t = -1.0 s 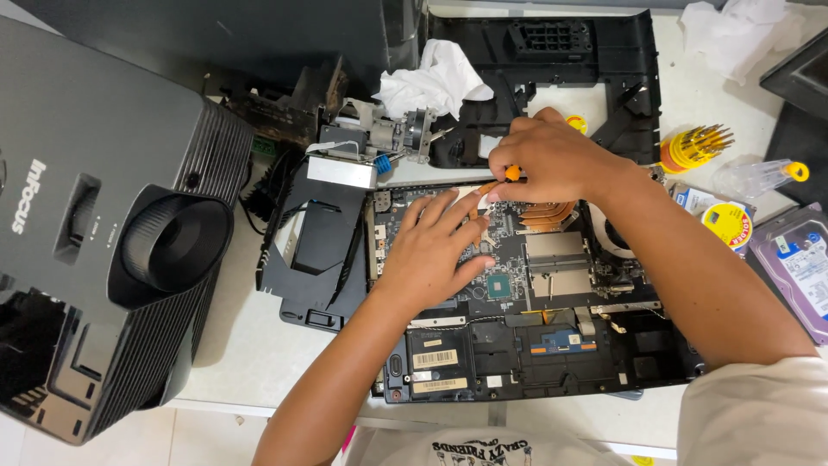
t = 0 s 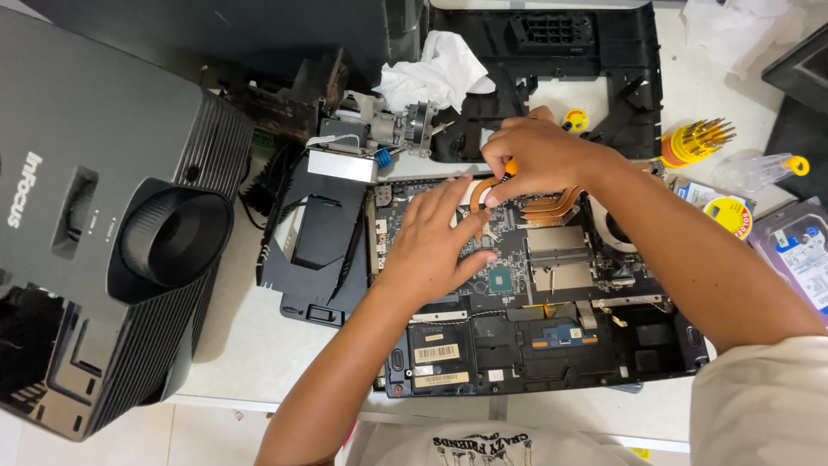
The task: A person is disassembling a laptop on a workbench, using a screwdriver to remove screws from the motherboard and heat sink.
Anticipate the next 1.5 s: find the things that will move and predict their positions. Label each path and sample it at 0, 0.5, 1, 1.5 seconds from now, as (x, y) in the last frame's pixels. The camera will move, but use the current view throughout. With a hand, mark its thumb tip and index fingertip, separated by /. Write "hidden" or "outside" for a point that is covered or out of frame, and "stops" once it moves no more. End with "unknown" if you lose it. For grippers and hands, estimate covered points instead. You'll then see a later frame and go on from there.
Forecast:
left hand: (491, 256)/(481, 218) (494, 260)/(469, 194) (493, 261)/(479, 204) (492, 257)/(487, 209)
right hand: (491, 212)/(510, 181) (489, 214)/(505, 181) (490, 215)/(503, 181) (535, 193)/(532, 182)

